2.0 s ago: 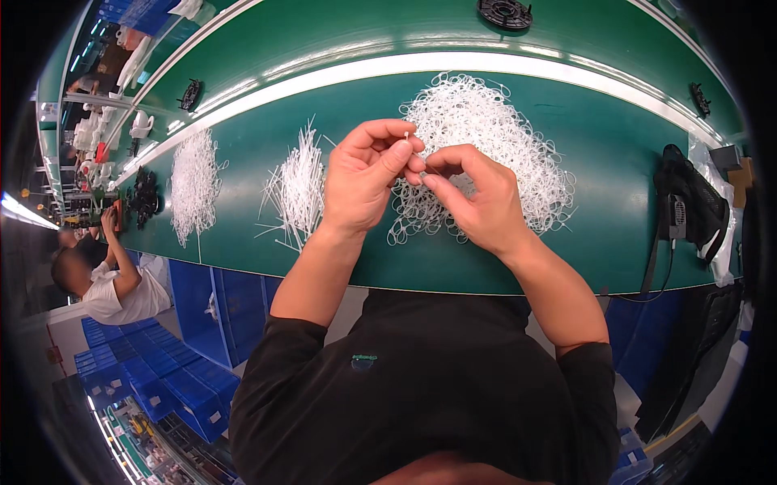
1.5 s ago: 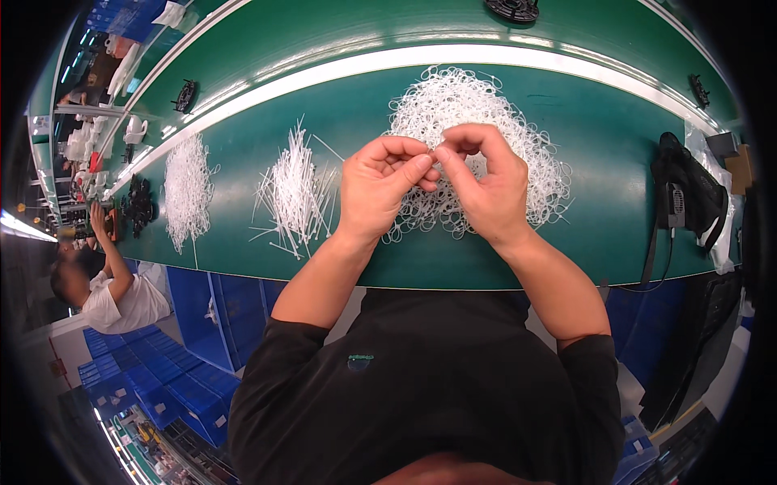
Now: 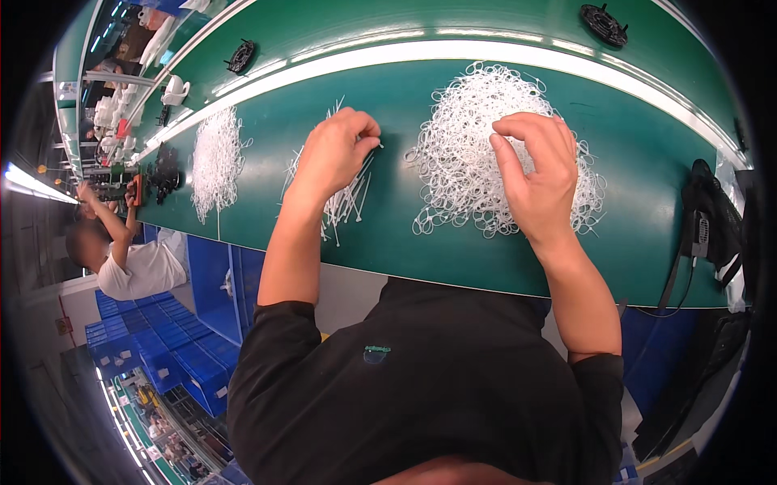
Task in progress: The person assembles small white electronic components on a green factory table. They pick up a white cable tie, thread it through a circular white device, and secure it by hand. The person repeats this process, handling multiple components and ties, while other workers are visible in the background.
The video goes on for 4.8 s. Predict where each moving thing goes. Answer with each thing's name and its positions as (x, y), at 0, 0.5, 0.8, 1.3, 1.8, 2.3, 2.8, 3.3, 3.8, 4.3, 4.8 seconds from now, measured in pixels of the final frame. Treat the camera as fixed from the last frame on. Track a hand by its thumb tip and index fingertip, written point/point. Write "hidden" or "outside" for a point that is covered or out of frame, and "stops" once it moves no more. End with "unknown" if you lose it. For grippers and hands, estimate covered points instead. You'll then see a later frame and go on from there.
white cable tie: hidden (373, 127) (460, 143) (467, 149) (471, 147) (471, 149) hidden hidden hidden hidden hidden
white cable tie: hidden hidden hidden hidden hidden hidden hidden hidden (322, 94) (428, 128) (470, 144)
left hand: (374, 140)/(371, 132) (388, 124)/(384, 120) (437, 133)/(441, 122) (455, 143)/(453, 133) (457, 140)/(457, 131) (464, 150)/(465, 139) (365, 107)/(358, 106) (340, 109)/(337, 107) (327, 87)/(325, 87) (410, 117)/(415, 113) (456, 141)/(455, 134)
right hand: (499, 138)/(501, 131) (483, 150)/(487, 139) (470, 162)/(479, 142) (479, 155)/(487, 144) (485, 149)/(487, 143) (482, 149)/(486, 146) (492, 145)/(496, 131) (483, 152)/(486, 143) (482, 153)/(485, 143) (467, 168)/(474, 154) (484, 152)/(490, 138)

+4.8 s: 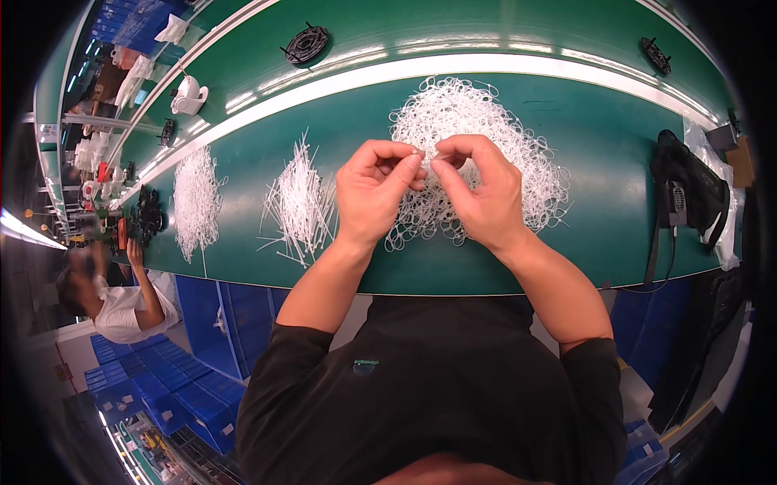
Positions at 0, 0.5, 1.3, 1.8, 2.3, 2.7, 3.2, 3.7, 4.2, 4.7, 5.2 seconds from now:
white cable tie: hidden hidden hidden hidden hidden (305, 133) (365, 140) (418, 148) (429, 155) (429, 161) (435, 161)
left hand: (413, 158)/(412, 151) (414, 157)/(414, 148) (396, 156)/(392, 150) (307, 145)/(303, 145) (303, 136)/(300, 133) (302, 133)/(298, 132) (343, 129)/(346, 124) (408, 147)/(405, 140) (420, 156)/(419, 148) (423, 158)/(421, 150) (427, 161)/(427, 153)
right hand: (440, 164)/(444, 151) (440, 168)/(437, 162) (451, 157)/(452, 149) (448, 158)/(448, 149) (444, 161)/(444, 153) (444, 161)/(442, 154) (428, 177)/(432, 156) (439, 168)/(439, 159) stops

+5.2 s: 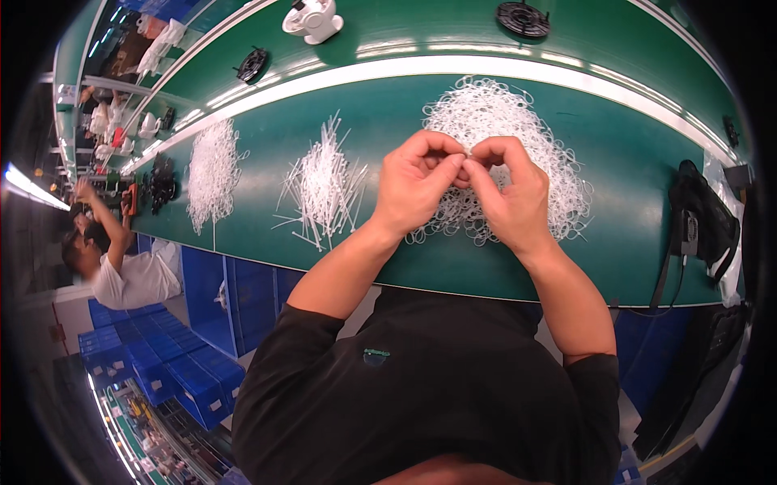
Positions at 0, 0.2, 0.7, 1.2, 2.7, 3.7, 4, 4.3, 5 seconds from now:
white cable tie: hidden hidden hidden (360, 113) (460, 154) hidden hidden hidden hidden
left hand: (459, 158)/(459, 149) (460, 163)/(461, 157) (340, 118)/(333, 118) (360, 100)/(359, 105) (452, 148)/(452, 140) (334, 132)/(328, 132) (333, 129)/(327, 129) (331, 111)/(328, 112) (371, 104)/(363, 104)

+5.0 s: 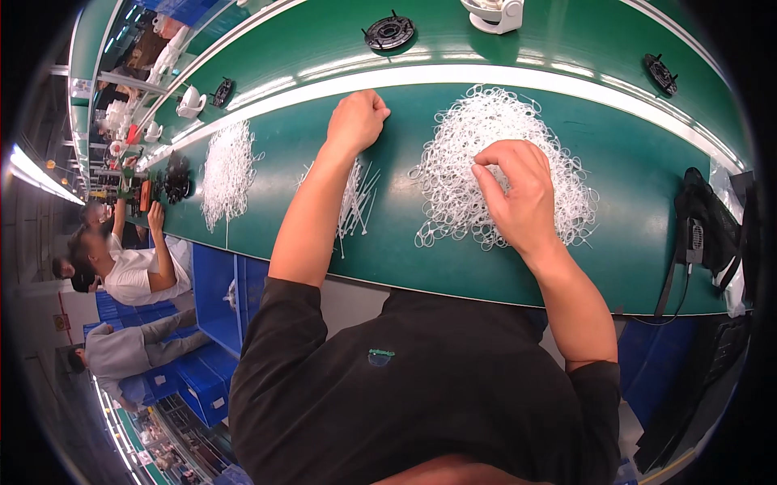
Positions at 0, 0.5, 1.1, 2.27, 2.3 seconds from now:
white cable tie: (384, 115) (441, 118) (485, 157) (478, 162) (473, 153)
left hand: (384, 112)/(376, 112) (431, 100)/(432, 97) (473, 153)/(475, 145) (469, 159)/(470, 146) (471, 160)/(472, 145)
right hand: (481, 168)/(485, 165) (480, 164)/(489, 148) (495, 155)/(501, 147) (489, 161)/(501, 156) (490, 161)/(502, 157)

